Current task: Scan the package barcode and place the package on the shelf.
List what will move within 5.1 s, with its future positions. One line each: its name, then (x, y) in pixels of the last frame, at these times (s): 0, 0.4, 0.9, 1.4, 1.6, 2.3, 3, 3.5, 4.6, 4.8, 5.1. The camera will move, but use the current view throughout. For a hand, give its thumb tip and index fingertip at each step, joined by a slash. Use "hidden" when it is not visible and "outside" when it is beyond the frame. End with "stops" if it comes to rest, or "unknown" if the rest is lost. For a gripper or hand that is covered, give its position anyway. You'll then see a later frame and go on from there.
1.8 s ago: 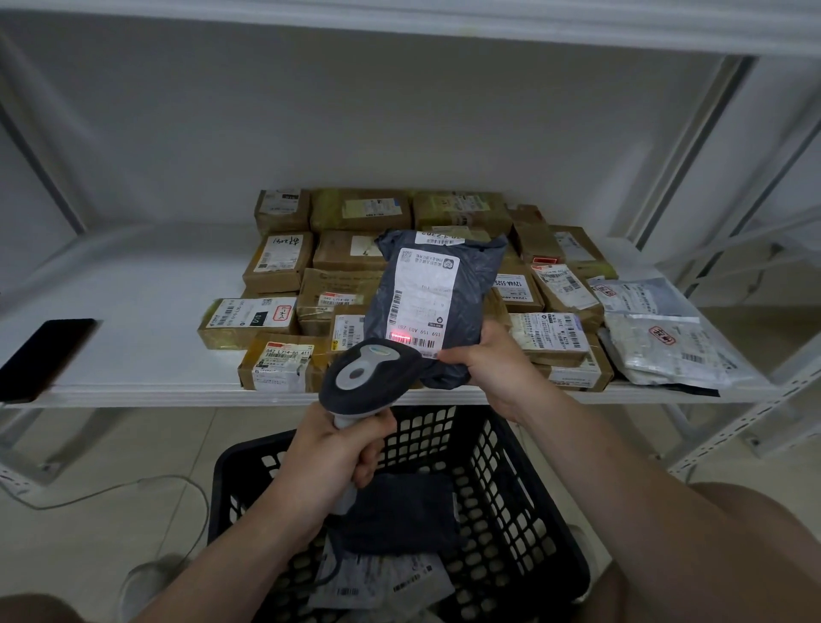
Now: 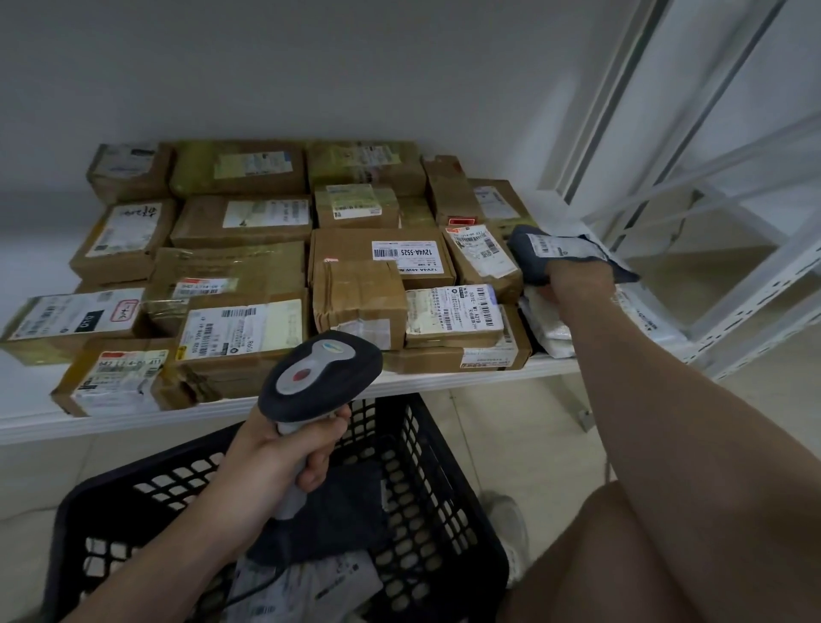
handheld barcode scanner: (314, 388) (268, 400) (185, 490) (138, 499) (147, 488) (145, 491) (186, 476) (150, 438) (186, 431) (181, 434) (159, 420)
white pouch labeled 5025: (305, 584) (305, 584) (305, 584) (305, 584) (287, 587) (273, 587) (264, 598) (295, 429) (315, 304) (314, 306) (305, 326)
left hand: (342, 428)/(350, 420) (303, 434)/(291, 444) (204, 538)/(183, 537) (132, 525)/(120, 510) (139, 516)/(127, 503) (140, 527)/(128, 514) (193, 522)/(182, 506) (201, 473)/(179, 507) (234, 460)/(208, 504) (231, 465)/(207, 508) (193, 456)/(184, 489)
right hand: (546, 269)/(557, 265) (491, 295)/(495, 307) (300, 547)/(315, 534) (269, 602)/(276, 601) (269, 602)/(283, 602) (239, 598)/(239, 610) (278, 589)/(286, 577) (301, 433)/(305, 409) (337, 332)/(336, 309) (335, 335)/(335, 312) (326, 348)/(325, 329)

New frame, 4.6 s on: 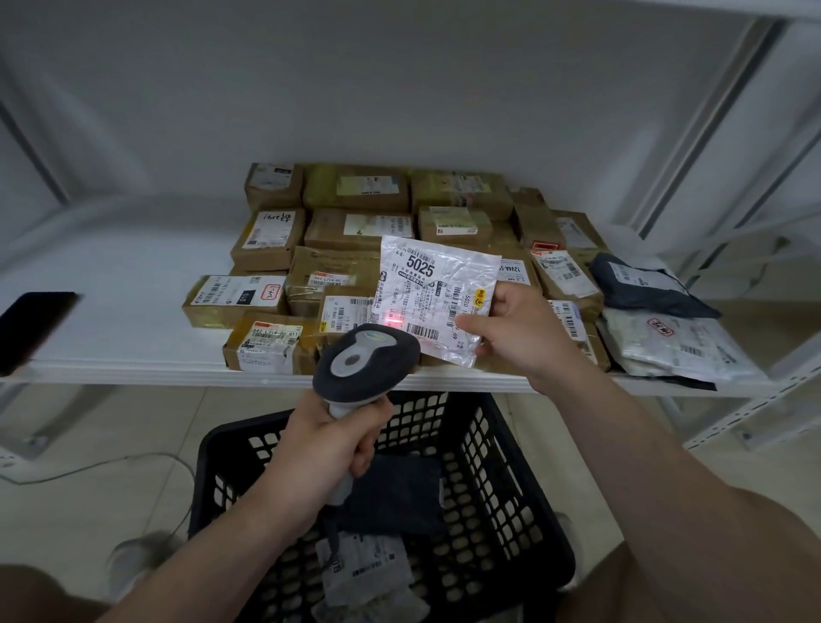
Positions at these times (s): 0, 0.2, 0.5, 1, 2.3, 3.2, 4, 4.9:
handheld barcode scanner: (362, 372) (360, 374) (349, 361) (341, 357) (356, 357) (431, 358) stops
white pouch labeled 5025: (434, 299) (433, 301) (424, 316) (412, 329) (458, 286) (651, 331) (649, 328) (649, 320)
left hand: (388, 401)/(379, 426) (388, 405)/(379, 428) (376, 387)/(354, 416) (370, 380)/(340, 419) (381, 382)/(366, 395) (461, 387)/(443, 397) (462, 387)/(454, 393) (457, 390)/(455, 390)
right hand: (457, 320)/(458, 303) (456, 323)/(457, 305) (448, 332)/(447, 318) (439, 342)/(438, 330) (485, 305)/(484, 291) (656, 351)/(664, 349) (675, 337)/(686, 350) (647, 339)/(642, 337)

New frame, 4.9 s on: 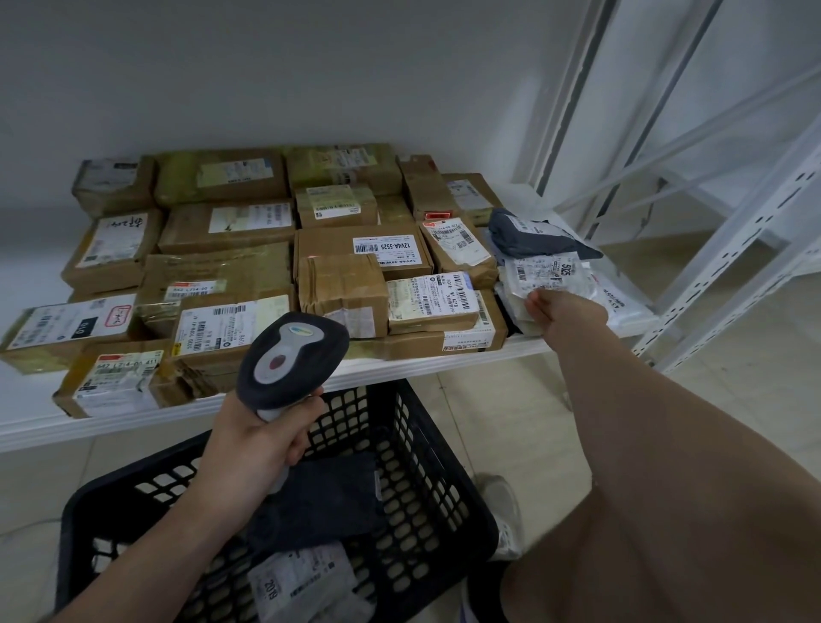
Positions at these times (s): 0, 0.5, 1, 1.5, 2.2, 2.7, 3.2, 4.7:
handheld barcode scanner: (290, 369) (283, 375) (226, 414) (182, 512) (196, 494) (191, 473) (118, 429) (178, 434)
white pouch labeled 2019: (300, 579) (300, 579) (300, 579) (300, 579) (292, 578) (295, 540) (316, 374) (320, 311)
left hand: (320, 400)/(321, 399) (312, 406)/(316, 408) (244, 452)/(223, 473) (178, 544)/(151, 540) (182, 527)/(166, 520) (201, 521)/(193, 502) (158, 469)/(170, 467) (228, 461)/(209, 486)
right hand: (540, 297)/(537, 296) (552, 294)/(570, 296) (364, 403)/(384, 429) (320, 573)/(331, 567) (312, 573)/(333, 563) (301, 517)/(297, 494) (300, 332)/(328, 332) (342, 254)/(340, 252)

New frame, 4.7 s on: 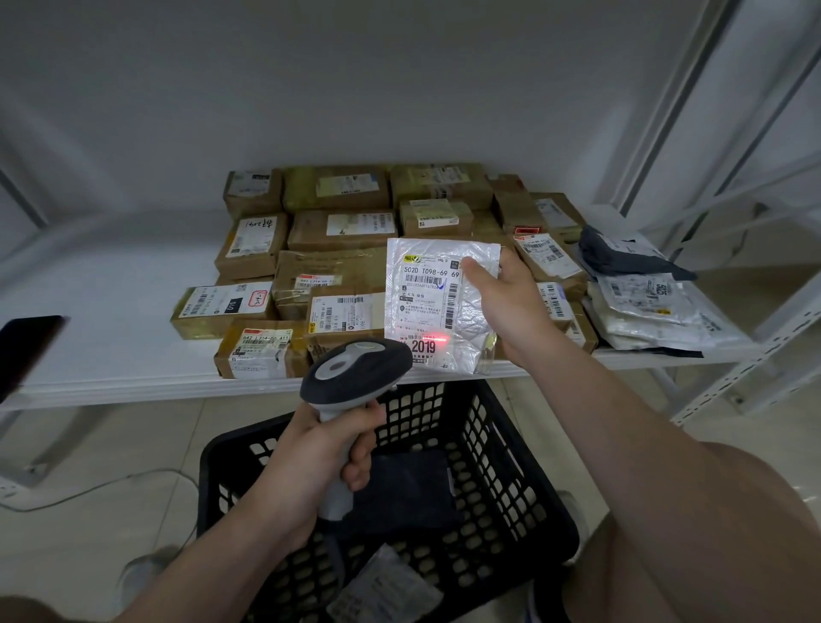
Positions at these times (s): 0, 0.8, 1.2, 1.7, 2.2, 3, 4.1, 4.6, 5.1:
handheld barcode scanner: (351, 385) (349, 382) (363, 374) (431, 359) (434, 359) (433, 361) (344, 409) (331, 443) (326, 422)
white pouch labeled 2019: (440, 304) (436, 308) (448, 324) (612, 271) (649, 293) (638, 284) stops
left hand: (389, 411)/(372, 430) (385, 404)/(376, 419) (400, 400)/(393, 417) (463, 385)/(459, 394) (466, 388)/(463, 391) (461, 389)/(458, 393) (358, 439)/(342, 450) (337, 476)/(318, 479) (336, 455)/(319, 455)
right hand: (465, 256)/(463, 255) (455, 258)/(453, 259) (485, 277)/(486, 266) (664, 280)/(655, 277) (682, 300)/(703, 299) (644, 310)/(669, 294) (415, 519)/(431, 514) (389, 576)/(393, 566) (399, 577)/(404, 572)

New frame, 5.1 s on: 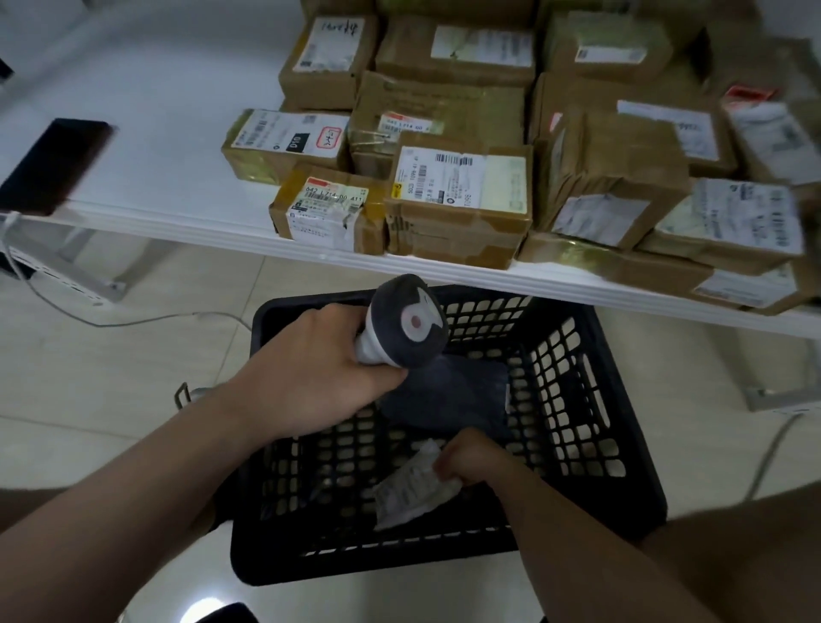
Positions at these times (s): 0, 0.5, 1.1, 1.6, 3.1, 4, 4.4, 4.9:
handheld barcode scanner: (400, 324) (432, 300) (396, 211) (398, 193) (439, 242) stops
white pouch labeled 60-6-1610: (416, 486) (452, 458) (521, 301) (554, 263) (522, 154) stops
left hand: (407, 368)/(385, 363) (446, 359)/(424, 353) (449, 271)/(411, 292) (452, 261)/(439, 265) (510, 322)/(484, 318) (509, 324)/(487, 319) (511, 328)/(479, 321) (512, 324)/(488, 323)
right hand: (438, 476)/(444, 473) (465, 456)/(463, 417) (535, 246)/(544, 134) (582, 229)/(597, 188) (515, 225)/(515, 171) (513, 224)/(514, 185) stops

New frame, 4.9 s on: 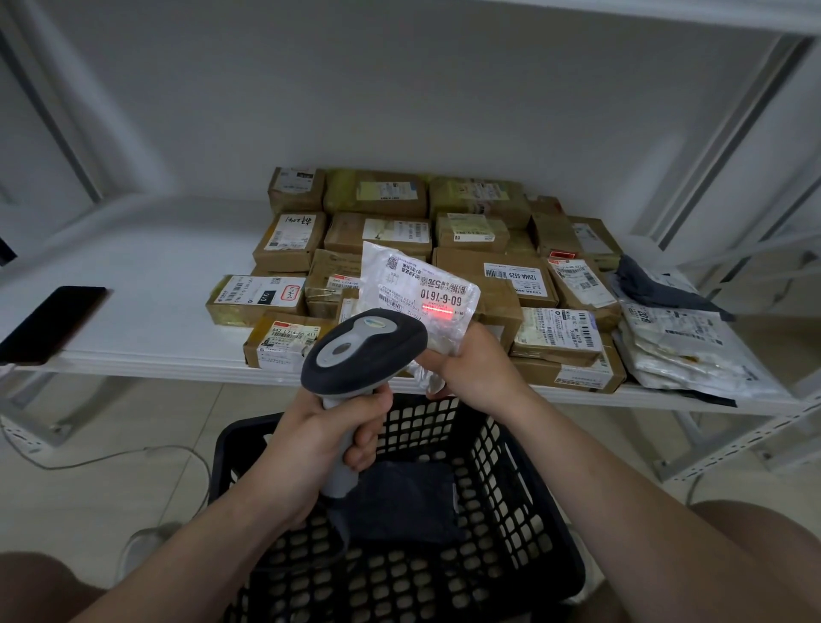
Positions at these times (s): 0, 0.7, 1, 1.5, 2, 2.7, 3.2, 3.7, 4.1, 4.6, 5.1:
handheld barcode scanner: (359, 362) (329, 349) (330, 351) (331, 352) (330, 352) (330, 352) (333, 352) (390, 349) (424, 342) (429, 343) (433, 347)
white pouch labeled 60-6-1610: (418, 302) (408, 312) (411, 308) (412, 307) (411, 307) (412, 306) (412, 306) (517, 272) (712, 327) (700, 329) (694, 323)
left hand: (395, 402)/(390, 406) (368, 378)/(359, 384) (364, 378)/(361, 384) (369, 379)/(362, 390) (367, 381)/(361, 390) (368, 381)/(362, 390) (370, 381)/(366, 384) (424, 383)/(424, 383) (456, 372)/(454, 376) (454, 368)/(459, 372) (472, 381)/(461, 377)
right hand: (415, 348)/(416, 319) (435, 340)/(433, 310) (438, 335)/(438, 307) (436, 334)/(438, 304) (436, 334)/(438, 303) (436, 335)/(440, 303) (438, 333)/(441, 304) (539, 295)/(544, 277) (709, 336)/(714, 347) (662, 332)/(673, 343) (661, 315)/(661, 341)

